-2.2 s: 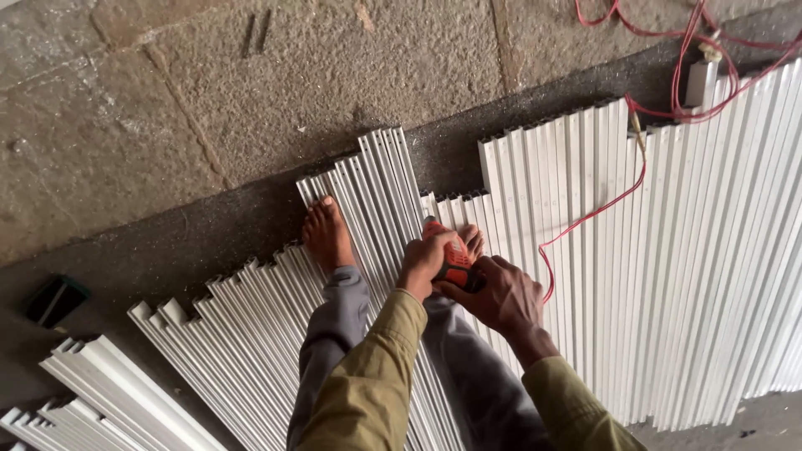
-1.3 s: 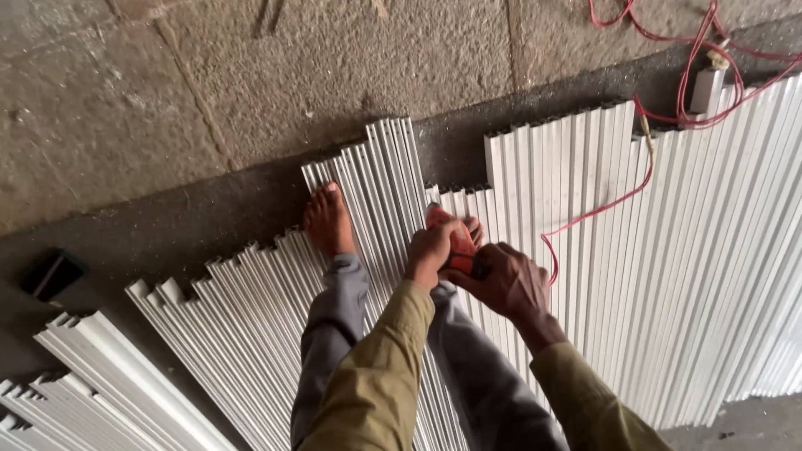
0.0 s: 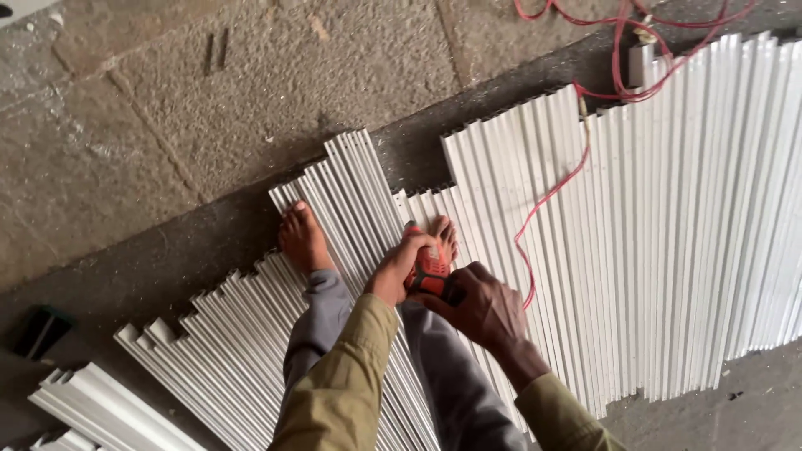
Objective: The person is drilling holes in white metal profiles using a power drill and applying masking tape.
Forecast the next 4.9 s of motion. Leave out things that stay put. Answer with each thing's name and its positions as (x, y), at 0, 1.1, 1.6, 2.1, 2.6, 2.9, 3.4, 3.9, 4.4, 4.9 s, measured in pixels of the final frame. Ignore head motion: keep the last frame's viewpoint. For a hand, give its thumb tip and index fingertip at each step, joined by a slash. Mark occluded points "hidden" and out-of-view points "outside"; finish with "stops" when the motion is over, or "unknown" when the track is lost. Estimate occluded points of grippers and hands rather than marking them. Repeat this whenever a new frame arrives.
red corded power drill: (430, 266) (448, 273) (455, 255) (458, 249) (454, 247) (453, 246) (453, 248) (455, 245) (457, 243) (462, 230)
left hand: (434, 240)/(444, 247) (450, 245)/(449, 253) (460, 229)/(454, 240) (463, 222)/(454, 235) (452, 219)/(451, 232) (450, 218)/(458, 229) (444, 222)/(454, 231) (451, 220)/(457, 228) (455, 213)/(446, 227) (457, 235)/(455, 242)
right hand: (421, 306)/(453, 288) (437, 313)/(484, 296) (446, 283)/(482, 271) (451, 279)/(484, 267) (447, 279)/(482, 261) (449, 278)/(483, 254) (446, 284)/(483, 228) (449, 279)/(484, 257) (452, 277)/(485, 254) (455, 264)/(486, 241)

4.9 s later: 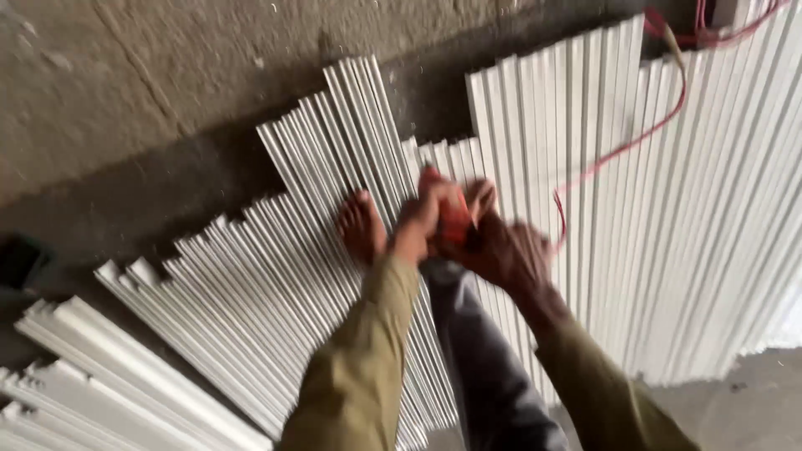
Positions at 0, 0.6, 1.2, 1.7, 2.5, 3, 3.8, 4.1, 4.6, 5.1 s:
red corded power drill: (452, 215) (465, 241) (468, 236) (445, 235) (437, 216) (433, 231) (461, 247) (506, 188) (567, 151) (576, 186)
left hand: (448, 220)/(446, 228) (466, 209)/(466, 227) (471, 200)/(479, 202) (441, 205)/(457, 208) (435, 183)/(448, 199) (425, 197)/(435, 205) (464, 224)/(475, 218) (399, 205)/(371, 183) (371, 213)/(345, 195) (377, 194)/(363, 176)
right hand: (436, 257)/(476, 230) (453, 279)/(495, 258) (453, 270)/(496, 253) (435, 265)/(472, 230) (428, 256)/(471, 229) (424, 265)/(469, 229) (454, 299)/(482, 228) (509, 241)/(529, 181) (564, 204)/(584, 172) (560, 230)/(591, 206)

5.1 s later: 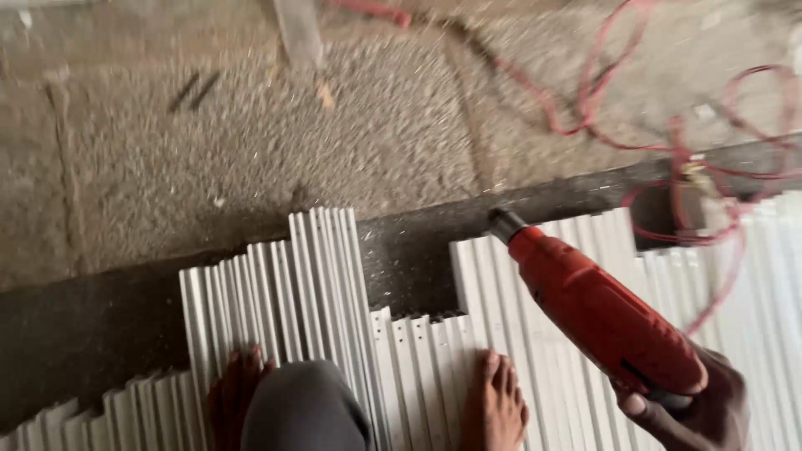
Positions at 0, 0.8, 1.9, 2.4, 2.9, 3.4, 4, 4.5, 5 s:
red corded power drill: (601, 316) (421, 349) (438, 359) (444, 345) (457, 343) (481, 359) (490, 377) (502, 393) (500, 391)
left hand: (280, 437)/(257, 407) (351, 284)/(402, 291) (443, 424)/(438, 350) (457, 410)/(448, 323) (470, 415)/(456, 329) (503, 441)/(491, 337) (496, 403)/(503, 316) (513, 411)/(522, 343) (512, 404)/(516, 342)
right hand: (623, 391)/(636, 345) outside/(473, 353) outside/(785, 304) outside outside (641, 322)/(556, 304) (518, 404)/(598, 420) (529, 435)/(601, 440) (527, 438)/(587, 440)

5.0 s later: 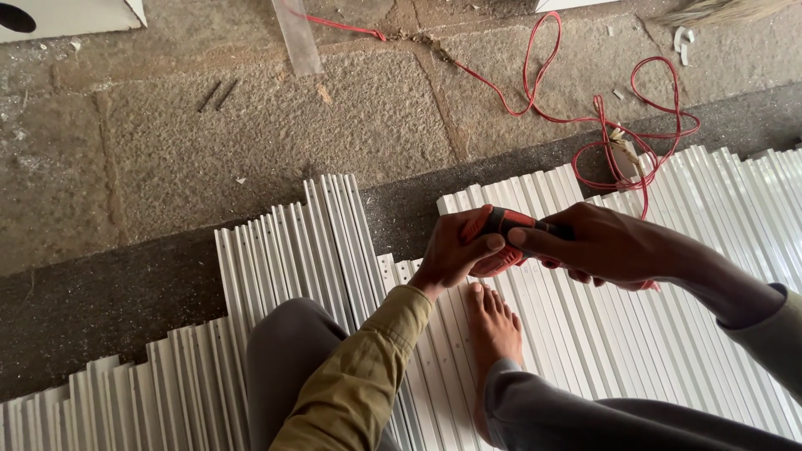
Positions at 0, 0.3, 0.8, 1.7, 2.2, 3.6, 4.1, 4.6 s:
red corded power drill: (496, 238) (498, 239) (502, 240) (496, 272) (521, 319) (510, 327) (509, 326) (470, 261)
left hand: (504, 242)/(509, 225) (505, 245)/(507, 229) (509, 244)/(506, 228) (434, 249)/(438, 259) (472, 281)/(479, 286) (459, 290)/(465, 291) (451, 281)/(456, 281) (444, 257)/(449, 261)
right hand: (513, 236)/(553, 272) (516, 239)/(557, 274) (523, 241)/(565, 277) (529, 285)/(559, 277) (567, 356)/(554, 313) (642, 327)/(613, 315) (601, 357)/(574, 341) unknown

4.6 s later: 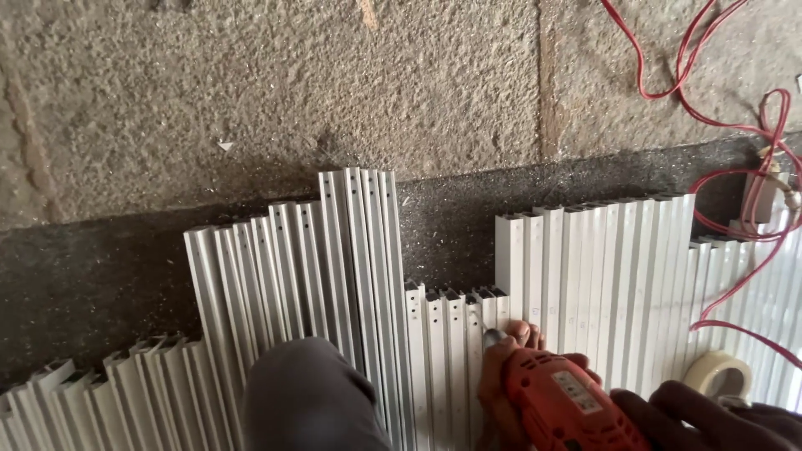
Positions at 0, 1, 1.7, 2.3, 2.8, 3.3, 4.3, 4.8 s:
red corded power drill: (564, 401) (698, 398) (618, 340) (694, 382) (621, 351) (711, 415) hidden (614, 417)
roll of masking tape: (717, 382) (717, 382) (641, 391) (614, 398) (628, 397) outside outside (606, 424)
left hand: (518, 332)/(522, 322) (732, 312)/(691, 303) (647, 268)/(624, 235) outside (709, 353)/(673, 289) outside/(726, 373) unknown

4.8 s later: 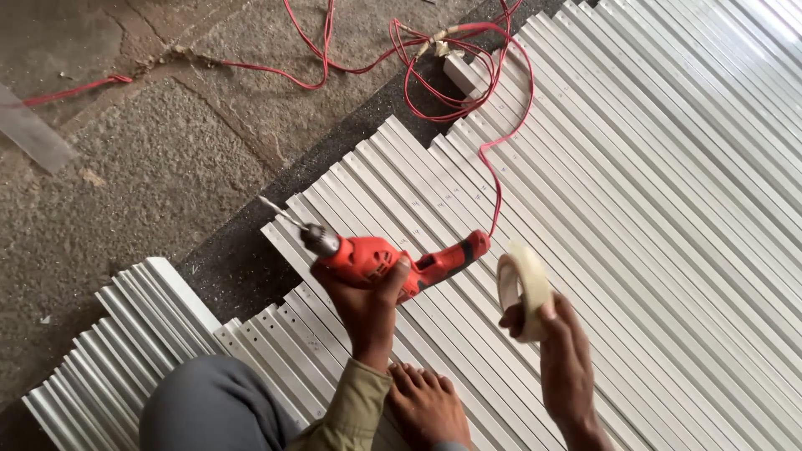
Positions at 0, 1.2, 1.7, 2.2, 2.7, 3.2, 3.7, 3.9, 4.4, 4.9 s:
red corded power drill: (376, 266) (402, 291) (357, 256) stops
roll of masking tape: (524, 291) (484, 316) (462, 306) (453, 288) (451, 293) (467, 308) (468, 279) (469, 269) (473, 273) (343, 237)
left hand: (400, 258)/(337, 240) (390, 270)/(373, 299) (453, 303)/(456, 303) (467, 292)/(463, 288) (484, 294)/(478, 289) (491, 319)/(483, 305) (481, 304)/(471, 297) (479, 288)/(468, 283) (469, 300)/(464, 278) (356, 225)/(359, 204)
right hand: (554, 308)/(525, 292) (504, 308)/(490, 330) (497, 300)/(506, 279) (477, 298)/(475, 312) (481, 313)/(497, 314) (513, 311)/(511, 338) (493, 320)/(504, 323) (498, 296)/(498, 292) (484, 297)/(479, 299) (584, 253)/(598, 260)

